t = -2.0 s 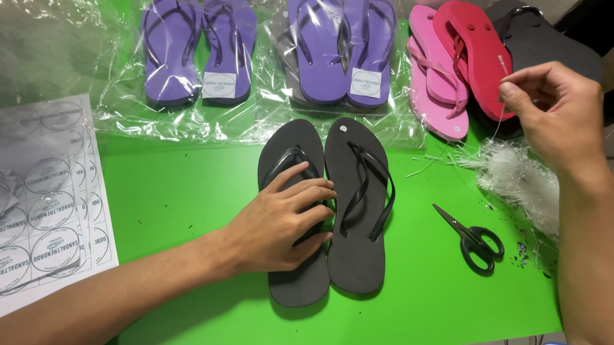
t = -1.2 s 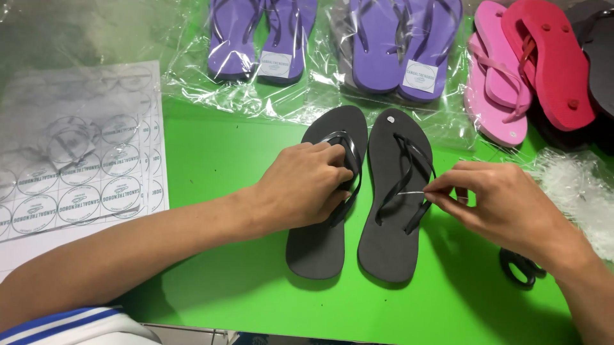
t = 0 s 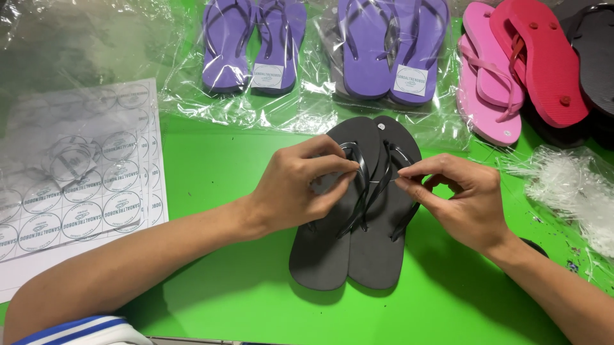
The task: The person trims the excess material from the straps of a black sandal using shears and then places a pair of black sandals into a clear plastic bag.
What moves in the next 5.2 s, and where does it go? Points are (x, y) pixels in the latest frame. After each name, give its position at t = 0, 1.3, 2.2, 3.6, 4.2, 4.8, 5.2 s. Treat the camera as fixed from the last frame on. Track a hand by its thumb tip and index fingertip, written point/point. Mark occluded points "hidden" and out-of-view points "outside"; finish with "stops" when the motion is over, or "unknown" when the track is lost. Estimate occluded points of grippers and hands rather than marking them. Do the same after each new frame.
black scissors: (528, 249) (510, 249) (448, 186) (433, 200) (431, 203) stops
thin white plastic tag fastener: (378, 180) (379, 192) (363, 196) (387, 205) (387, 208) (384, 207) (375, 216)
left hand: (353, 177)/(358, 170) (395, 170)/(404, 165) (388, 172)/(391, 168) (395, 190)/(398, 192) (394, 193)/(399, 195) (395, 190)/(400, 195) (395, 191)/(397, 201)
right hand: (401, 183)/(402, 175) (519, 271)/(534, 247) (458, 211)/(445, 171) (426, 216)/(439, 192) (433, 212)/(440, 197) stops

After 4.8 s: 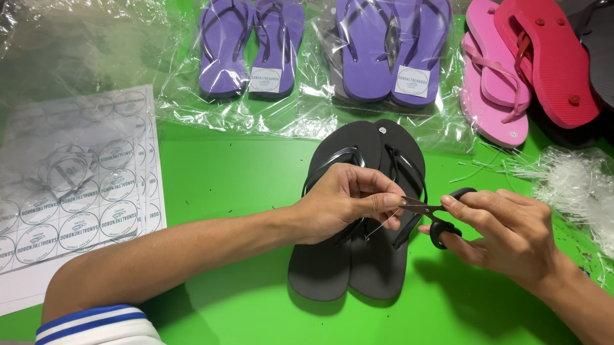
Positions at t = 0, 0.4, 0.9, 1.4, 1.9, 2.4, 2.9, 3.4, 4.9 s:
black scissors: (439, 213) (438, 214) (440, 215) (448, 212) (447, 212) (446, 217) (454, 220) (516, 214) (512, 223)
thin white plastic tag fastener: (388, 218) (378, 228) (370, 233) (363, 234) (353, 206) (355, 212) (357, 222) (375, 198) (352, 173)
left hand: (399, 200)/(404, 205) (399, 202)/(401, 211) (398, 211)/(404, 215) (397, 211)/(402, 219) (398, 211)/(399, 219) (401, 213)/(403, 222) (400, 216)/(403, 222) (389, 183)/(394, 179) (326, 187)/(340, 187)
right hand: (436, 228)/(446, 205) (439, 226)/(448, 207) (446, 228)/(451, 206) (456, 215)/(457, 205) (460, 213)/(457, 209) (455, 221)/(454, 211) (462, 231)/(462, 207) (521, 232)/(519, 209) (401, 196)/(402, 185)

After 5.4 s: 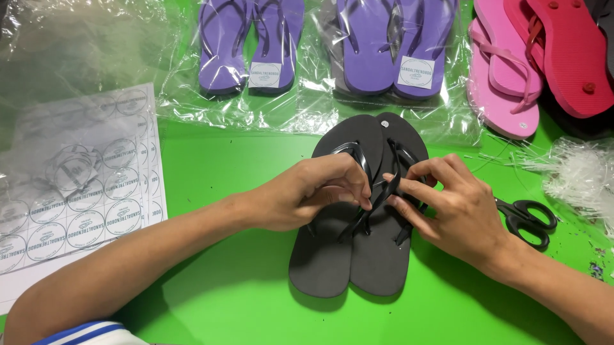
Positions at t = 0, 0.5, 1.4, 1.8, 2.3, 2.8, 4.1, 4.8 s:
thin white plastic tag fastener: (376, 192) (382, 197) (375, 199) (371, 197) stops
left hand: (334, 187)/(360, 196) (360, 192)/(361, 195) (369, 191)/(374, 179) (366, 196)/(369, 170) (366, 198)/(371, 177) (370, 201)/(366, 165) (373, 201)/(374, 179) (369, 198)/(374, 196)
right hand: (391, 196)/(398, 187) (395, 194)/(406, 186) (400, 203)/(388, 202) (384, 197)/(377, 190) (379, 203)/(378, 201) (381, 202)/(383, 199) (381, 191)/(381, 190) (382, 194)/(385, 194)

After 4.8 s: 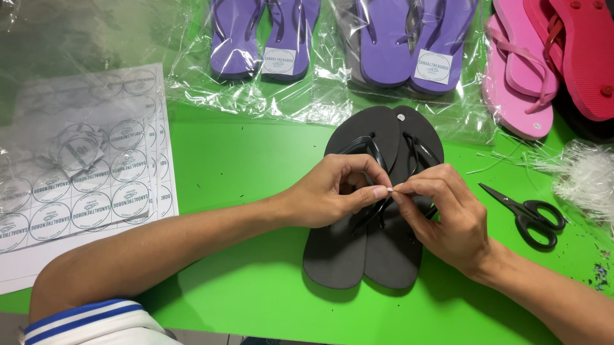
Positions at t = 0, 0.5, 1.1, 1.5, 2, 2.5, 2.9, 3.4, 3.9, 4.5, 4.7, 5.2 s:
thin white plastic tag fastener: (389, 192) (389, 200) (390, 193) (365, 220) (365, 220) (365, 220) (365, 220) (365, 220) hidden hidden hidden hidden
clear plastic bag: (86, 46) (86, 46) (86, 46) (86, 46) (42, 91) (28, 131) (324, 153) (307, 195) (310, 189) (326, 193) (337, 195) (344, 203)
left hand: (385, 190)/(389, 188) (390, 199)/(389, 199) (380, 185)/(393, 171) (138, 106)/(102, 82) (56, 84)/(62, 99) outside/(57, 15) (373, 120)/(370, 93) (282, 205)/(301, 191) (330, 227)/(339, 228) (358, 216)/(389, 215) (388, 238)/(402, 197) (390, 209)/(427, 194)
right hand: (399, 186)/(401, 186) (396, 196)/(399, 194) (403, 194)/(401, 190) (391, 203)/(390, 192) (390, 204)/(388, 191) (387, 207)/(388, 190) (386, 212)/(388, 192) (426, 164)/(392, 163) (422, 154)/(412, 152) (387, 280)/(396, 208) (403, 243)/(409, 233) (405, 233)/(407, 232)

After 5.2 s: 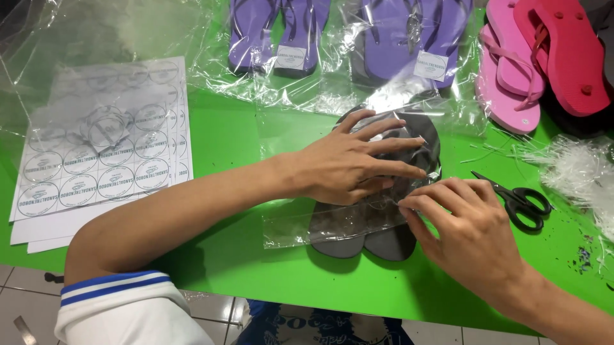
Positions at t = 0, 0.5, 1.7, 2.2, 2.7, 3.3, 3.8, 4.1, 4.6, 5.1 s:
clear plastic bag: (350, 172) (354, 183) (365, 181) (369, 185) (368, 197) (371, 186) (368, 190) (368, 188) (379, 199) (382, 192)
left hand: (390, 187)/(423, 174) (392, 197)/(427, 177) (390, 203)/(426, 182) (394, 200)/(424, 166) (389, 192)/(415, 142) (353, 247)/(353, 230) (346, 249)/(354, 230) (346, 250)/(353, 229) (323, 181)/(328, 176) (293, 197)/(328, 172)
right hand: (404, 207)/(406, 206) (386, 243)/(438, 209) (360, 272)/(353, 263) (331, 270)/(337, 243) (391, 311)/(379, 277) (368, 293)/(372, 253) (359, 284)/(364, 260) (370, 293)/(362, 287) (545, 246)/(525, 241) (379, 179)/(388, 170)

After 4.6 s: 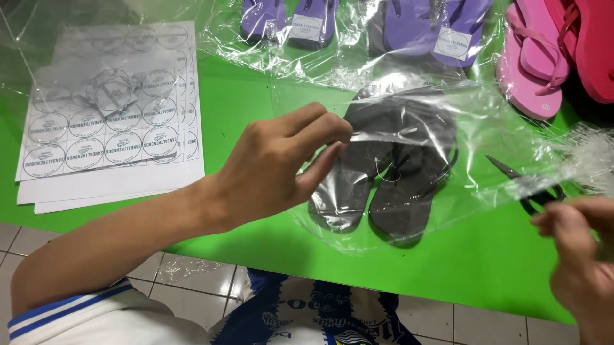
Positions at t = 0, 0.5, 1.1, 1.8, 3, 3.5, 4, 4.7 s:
black flip-flop sandal: (357, 158) (359, 157) (395, 221) (452, 323) (382, 128) (367, 139) (366, 73) (355, 77)
black flip-flop sandal with size sticker: (414, 166) (419, 161) (440, 215) (469, 293) (414, 123) (405, 127) (404, 66) (396, 67)
clear plastic bag: (408, 163) (409, 154) (393, 164) (405, 154) (368, 75) (378, 66) (392, 88) (384, 86)
left hand: (342, 148)/(350, 141) (310, 163)/(349, 138) (297, 183)/(366, 144) (354, 178)/(390, 119) (342, 187)/(378, 158) (367, 103)/(324, 70) (380, 150)/(349, 91) (359, 126)/(326, 83)
right hand: (560, 228)/(540, 221) (395, 154)/(405, 144) unknown

